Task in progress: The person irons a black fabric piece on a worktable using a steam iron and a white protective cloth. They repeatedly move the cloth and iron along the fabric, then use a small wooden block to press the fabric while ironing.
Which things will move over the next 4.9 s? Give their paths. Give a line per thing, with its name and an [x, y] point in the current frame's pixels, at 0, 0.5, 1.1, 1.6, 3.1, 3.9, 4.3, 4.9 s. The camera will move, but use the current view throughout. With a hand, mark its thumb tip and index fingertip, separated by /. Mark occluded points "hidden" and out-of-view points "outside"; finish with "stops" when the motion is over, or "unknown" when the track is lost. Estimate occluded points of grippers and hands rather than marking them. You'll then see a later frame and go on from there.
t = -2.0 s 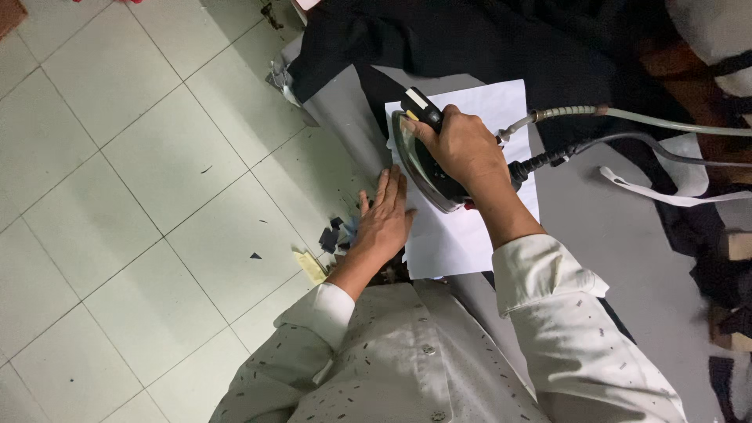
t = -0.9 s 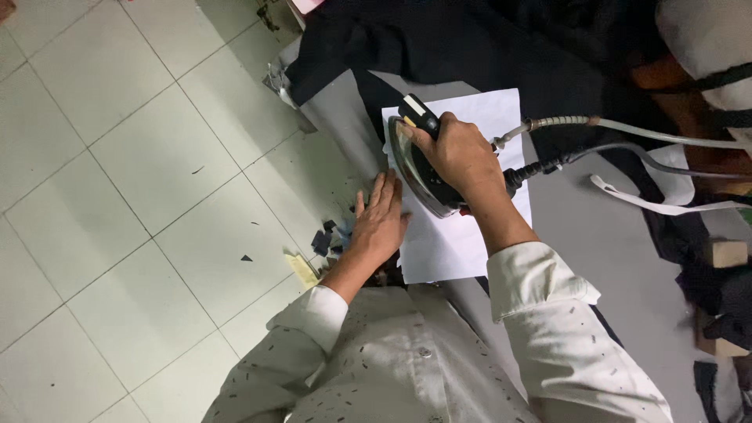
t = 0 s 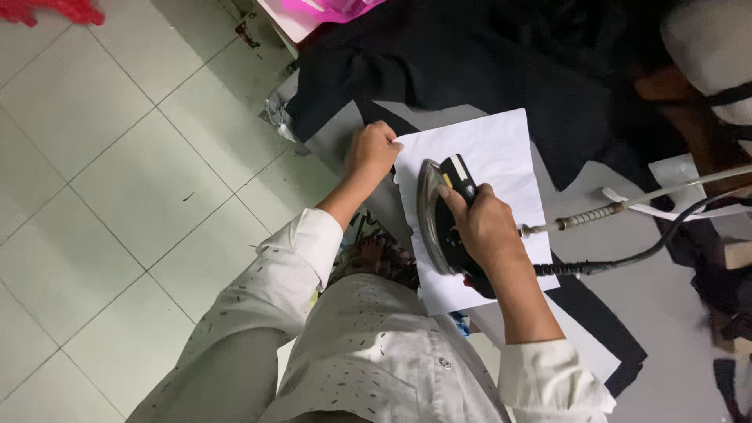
steam iron with black handle: [461, 228] [465, 263] [465, 265] [456, 235] [463, 194] stops
white protective sheet: [476, 209] [487, 223] [488, 223] [479, 200] [474, 208] stops
left hand: [401, 149]/[396, 142] [422, 221]/[419, 224] [426, 209]/[427, 207] [407, 151]/[401, 150] [428, 199]/[424, 188] [462, 225]/[462, 194] [460, 224]/[460, 194] [392, 148]/[387, 131]
right hand: [446, 183]/[471, 203] [457, 224]/[482, 241] [455, 237]/[482, 255] [445, 198]/[470, 220] [442, 158]/[470, 171] [443, 161]/[471, 176] [443, 160]/[470, 174] [449, 148]/[465, 174]

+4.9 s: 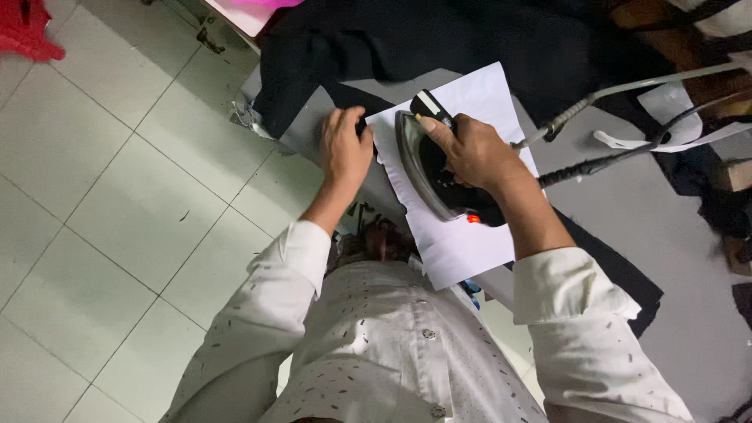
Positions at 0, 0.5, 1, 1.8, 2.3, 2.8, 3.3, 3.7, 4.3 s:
steam iron with black handle: [448, 166] [454, 209] [460, 219] [433, 168] [432, 167] [433, 165] [436, 164] [438, 159] [465, 186]
white protective sheet: [463, 176] [482, 182] [481, 190] [468, 169] [468, 169] [468, 169] [468, 169] [468, 169] [465, 152]
left hand: [370, 128]/[360, 112] [404, 158]/[401, 164] [402, 173]/[406, 173] [385, 162]/[384, 143] [385, 164]/[380, 141] [385, 163]/[380, 141] [390, 193]/[395, 187] [431, 285]/[439, 276] [470, 234]/[475, 226]
right hand: [424, 116]/[447, 142] [441, 161]/[462, 190] [446, 174]/[466, 199] [410, 118]/[436, 151] [413, 115]/[436, 145] [414, 115]/[435, 145] [413, 118]/[434, 146] [419, 114]/[433, 144] [434, 169]/[457, 168]

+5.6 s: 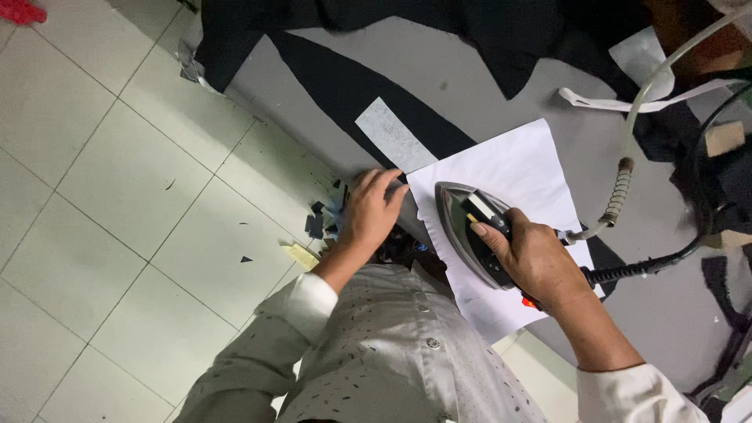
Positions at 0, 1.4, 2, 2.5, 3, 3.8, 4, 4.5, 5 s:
steam iron with black handle: [488, 240] [494, 242] [477, 226] [468, 223] [471, 228] [501, 228] [504, 234] [514, 271] [532, 309]
white protective sheet: [508, 228] [508, 228] [508, 228] [508, 228] [508, 228] [508, 228] [506, 227] [525, 231] [532, 250]
left hand: [407, 188]/[398, 173] [403, 169]/[403, 140] [391, 151]/[364, 105] [393, 150]/[365, 105] [393, 152]/[365, 104] [410, 169]/[402, 151] [418, 182]/[407, 159] [457, 224]/[453, 226] [487, 284]/[491, 276]
right hand: [480, 226]/[504, 230] [486, 217]/[506, 235] [465, 210]/[490, 220] [449, 216]/[477, 219] [459, 202]/[482, 216] [508, 189]/[519, 219] [514, 198]/[525, 223] [514, 245]/[529, 264] [526, 286]/[546, 307]

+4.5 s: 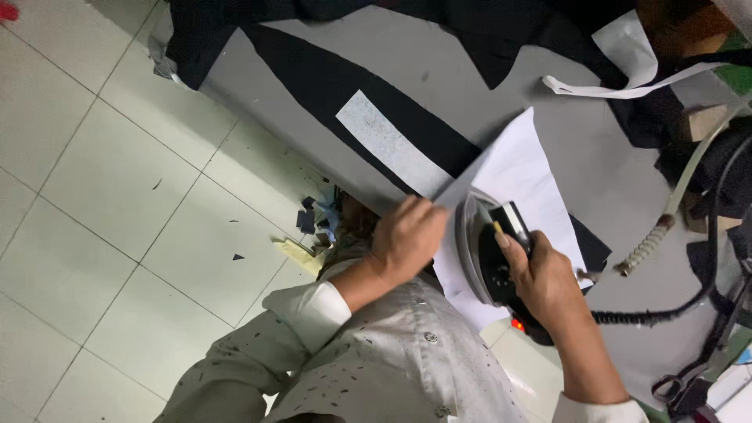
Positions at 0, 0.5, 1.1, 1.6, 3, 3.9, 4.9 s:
steam iron with black handle: [503, 263] [522, 300] [484, 223] [482, 202] [468, 221] [503, 275] [511, 253]
white protective sheet: [512, 223] [520, 241] [494, 215] [494, 217] [494, 218] [508, 232] [502, 220]
left hand: [444, 217]/[441, 220] [476, 278]/[480, 270] [403, 178]/[395, 177] [401, 179]/[393, 177] [404, 175]/[397, 174] [454, 247]/[451, 252] [447, 207]/[438, 209]
right hand: [502, 237]/[518, 255] [515, 278]/[535, 297] [475, 211]/[501, 217] [470, 189]/[497, 192] [451, 209]/[478, 213] [494, 260]/[511, 267] [515, 232]/[529, 252]

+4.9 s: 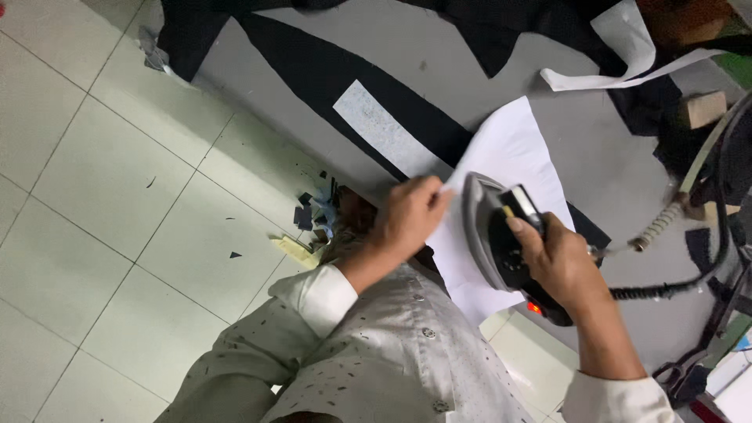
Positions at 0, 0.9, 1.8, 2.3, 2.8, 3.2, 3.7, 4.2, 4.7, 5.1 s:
steam iron with black handle: [512, 242] [435, 185] [433, 182] [445, 188] [471, 211] [481, 205] [522, 215] [608, 297] [625, 285] [610, 290]
white protective sheet: [503, 209] [457, 172] [455, 171] [454, 172] [454, 172] [448, 168] [463, 183] [624, 261] [615, 248] [550, 251]
left hand: [448, 196]/[439, 198] [359, 137]/[350, 141] [358, 135]/[349, 139] [390, 216]/[387, 210] [461, 284]/[473, 272] [476, 264]/[481, 263] [516, 278]/[518, 277] [627, 371]/[594, 356] [556, 300]/[530, 288] [495, 297]/[481, 302]
right hand: [517, 220]/[530, 241] [414, 162]/[447, 167] [410, 160]/[441, 166] [415, 164]/[440, 171] [441, 203]/[479, 195] [461, 209]/[485, 189] [500, 202]/[535, 199] [601, 290]/[614, 282] [633, 255]/[639, 263] [617, 263]/[621, 273]

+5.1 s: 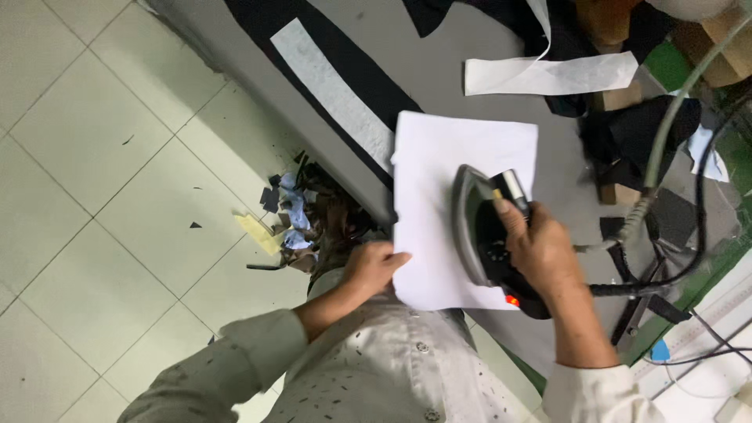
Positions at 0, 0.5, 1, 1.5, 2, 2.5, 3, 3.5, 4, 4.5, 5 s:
steam iron with black handle: [498, 235] [457, 211] [447, 201] [447, 200] [445, 198] [445, 197] [472, 219] [501, 258] [465, 224] [448, 213] [445, 211]
left hand: [407, 253]/[396, 261] [379, 199]/[370, 205] [378, 178]/[380, 142] [374, 177]/[376, 141] [327, 84]/[306, 34] stops
right hand: [501, 201]/[515, 225] [447, 183]/[472, 205] [440, 176]/[466, 200] [442, 177]/[467, 197] [440, 178]/[469, 206] [438, 176]/[470, 204] [475, 194]/[496, 225] [510, 239]/[523, 261] [458, 208]/[481, 231] [438, 201]/[467, 221] [437, 198]/[464, 217]

